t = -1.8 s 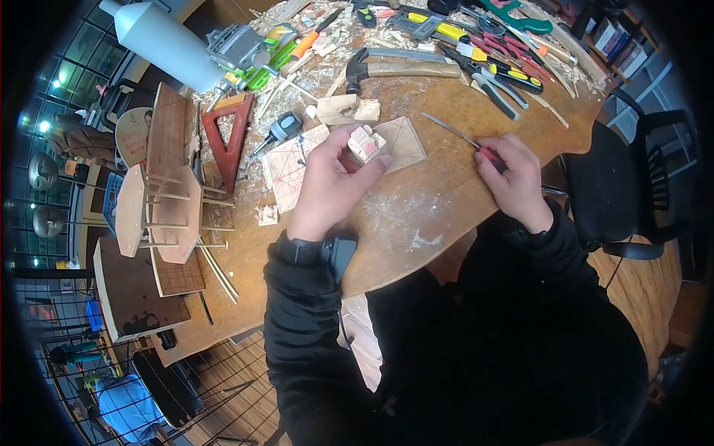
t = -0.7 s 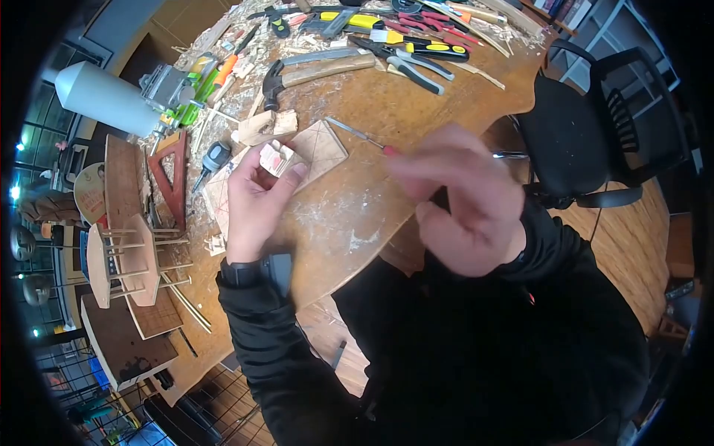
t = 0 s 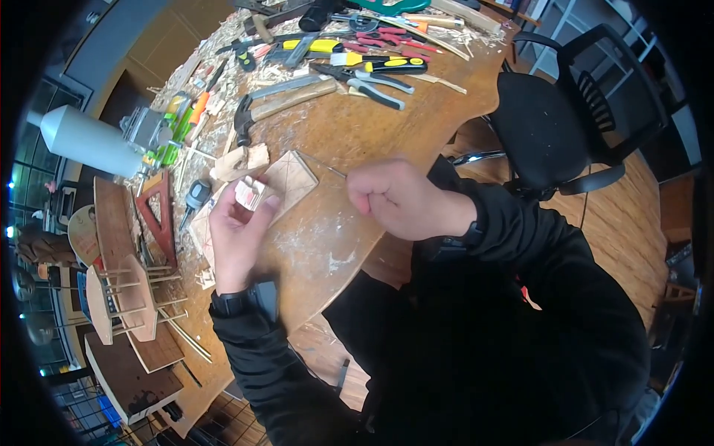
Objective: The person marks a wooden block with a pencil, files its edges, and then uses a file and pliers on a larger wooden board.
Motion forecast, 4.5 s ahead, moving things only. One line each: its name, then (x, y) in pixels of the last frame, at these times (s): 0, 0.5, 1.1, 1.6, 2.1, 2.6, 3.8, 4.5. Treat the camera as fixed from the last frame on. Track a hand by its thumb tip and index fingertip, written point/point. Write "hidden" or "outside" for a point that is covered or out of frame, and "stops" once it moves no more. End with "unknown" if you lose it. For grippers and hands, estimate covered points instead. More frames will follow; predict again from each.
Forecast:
right hand: (375, 193)/(367, 205) (338, 306)/(337, 294) (355, 264)/(353, 253) (307, 161)/(305, 152) (405, 359)/(395, 351) (379, 170)/(366, 148) (395, 118)/(388, 106) (395, 117)/(389, 106)

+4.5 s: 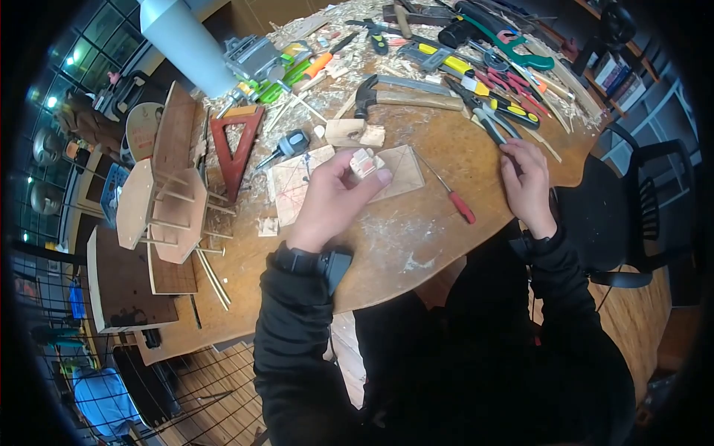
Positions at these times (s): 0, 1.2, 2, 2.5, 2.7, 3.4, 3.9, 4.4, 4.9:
left hand: (387, 177)/(379, 160) (195, 304)/(152, 303) (191, 312)/(144, 304) (190, 303)/(157, 296) (188, 298)/(152, 292) (168, 291)/(157, 267) (155, 273)/(139, 254) (156, 300)/(140, 286) (151, 291)/(148, 278)

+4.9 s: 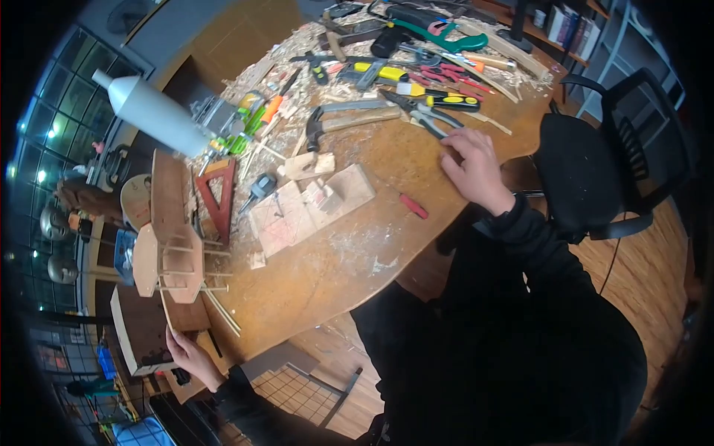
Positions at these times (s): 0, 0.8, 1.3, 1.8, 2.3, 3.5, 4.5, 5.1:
left hand: (173, 332)/(168, 321) (175, 329)/(168, 322) (174, 325)/(159, 325) (238, 199)/(225, 189) (281, 198)/(269, 186) (324, 207)/(308, 178) (324, 213)/(309, 193) (328, 214)/(305, 186)

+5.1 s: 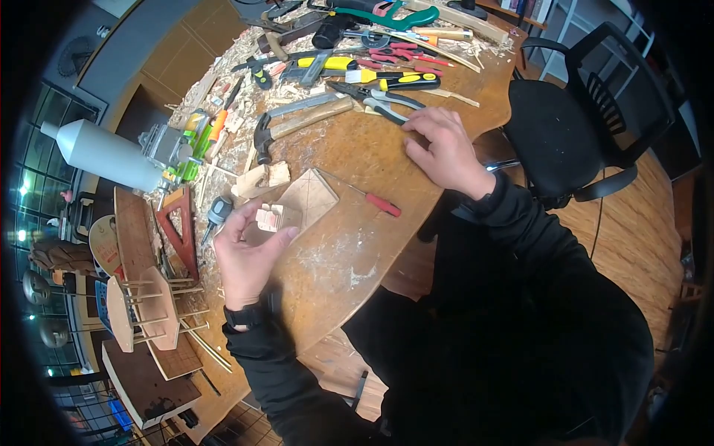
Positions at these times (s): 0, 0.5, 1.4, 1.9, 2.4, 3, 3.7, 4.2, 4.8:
small notched wooden block: (274, 217) (261, 221) (289, 214) stops
thin wooden stick with crosspiece: (222, 171) (222, 171) (222, 171) (222, 171) (222, 171) (211, 164) (207, 168) (206, 184) (209, 188)
left hand: (290, 231)/(260, 205) (269, 225)/(250, 201) (297, 227)/(275, 202) (288, 228)/(265, 200) (206, 190)/(206, 196) (222, 170)/(217, 185) (207, 164)/(215, 173) (206, 182)/(212, 183) (210, 188)/(214, 187)

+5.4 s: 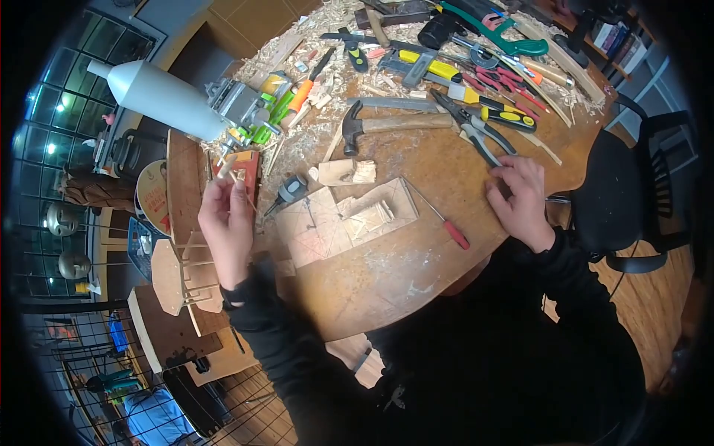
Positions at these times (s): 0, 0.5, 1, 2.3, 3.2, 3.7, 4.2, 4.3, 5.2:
thin wooden stick with crosspiece: (236, 183) (268, 160) stops
left hand: (235, 182)/(235, 181) (262, 170)/(262, 161) (275, 190)/(265, 179) (371, 214)/(363, 200) (384, 229)/(371, 204) (384, 229)/(375, 201) (378, 231)/(364, 205) (374, 226)/(363, 201) (372, 227)/(359, 205)

